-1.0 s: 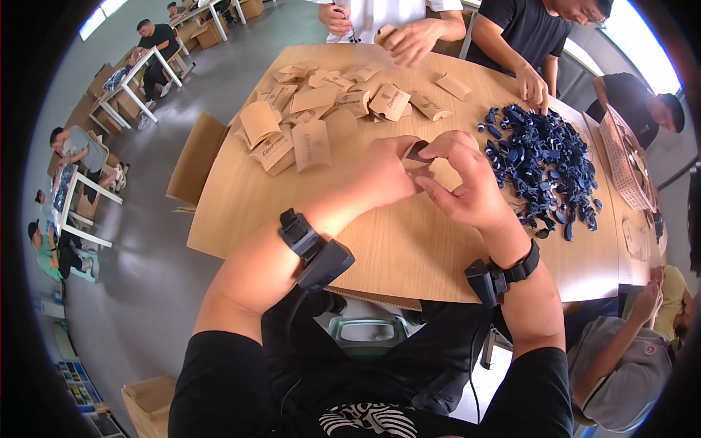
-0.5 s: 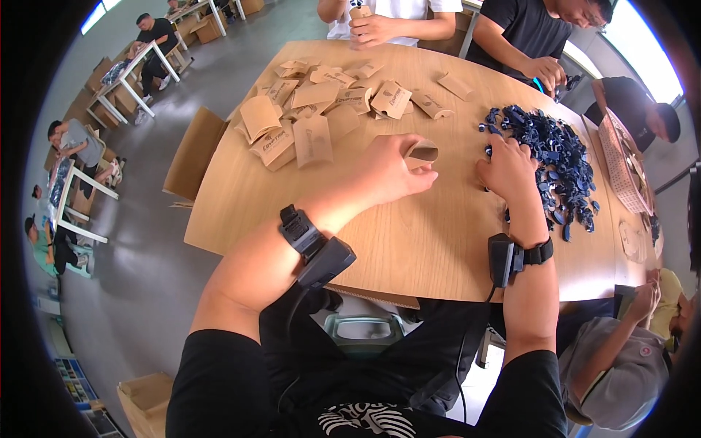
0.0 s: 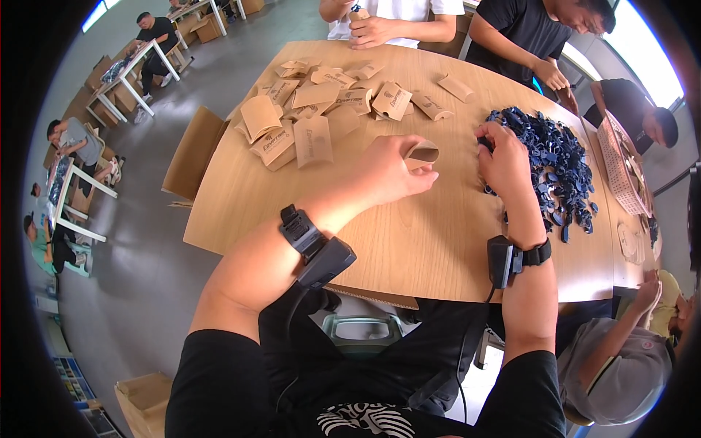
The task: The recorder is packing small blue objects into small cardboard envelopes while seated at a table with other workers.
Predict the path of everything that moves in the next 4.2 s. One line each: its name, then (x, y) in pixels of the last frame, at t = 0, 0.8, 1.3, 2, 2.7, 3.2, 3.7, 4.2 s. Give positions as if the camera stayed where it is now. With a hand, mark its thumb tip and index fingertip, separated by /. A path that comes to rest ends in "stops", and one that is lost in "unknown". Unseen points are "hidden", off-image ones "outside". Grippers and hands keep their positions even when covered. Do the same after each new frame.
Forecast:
small brown cardboard envelope: (421, 157) (400, 132) (400, 129) (399, 130) (404, 134) (401, 133) (400, 133) (408, 138)
dark blue corded bundle: (484, 142) (429, 137) (430, 139) (430, 141) (435, 141) (438, 141) (438, 141) (461, 137)
left hand: (433, 175)/(423, 166) (435, 143)/(431, 133) (430, 140)/(432, 134) (435, 140)/(430, 131) (429, 153)/(431, 129) (430, 148)/(429, 131) (429, 150)/(430, 134) (443, 173)/(434, 136)
right hand: (485, 150)/(481, 135) (442, 156)/(438, 140) (443, 150)/(440, 127) (436, 155)/(438, 143) (437, 154)/(440, 145) (432, 159)/(440, 146) (436, 155)/(440, 145) (446, 154)/(458, 132)

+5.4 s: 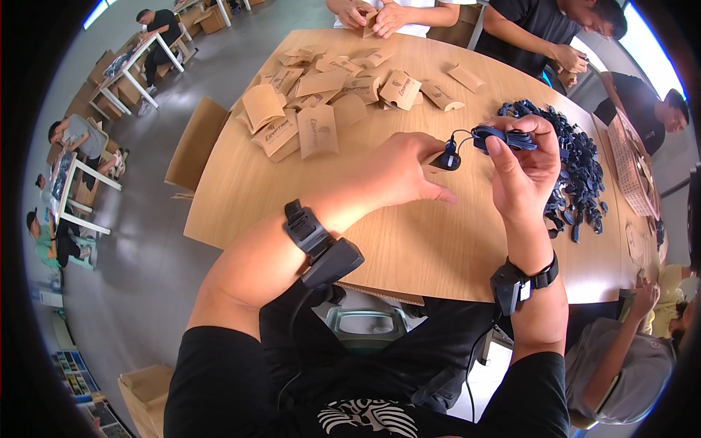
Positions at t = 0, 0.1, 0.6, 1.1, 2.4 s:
dark blue corded bundle: (495, 139) (491, 140) (455, 157) (452, 168) hidden
right hand: (489, 142)/(514, 120) (486, 143)/(508, 120) (461, 161)/(464, 148) (451, 178)/(447, 162) (443, 168)/(435, 153)

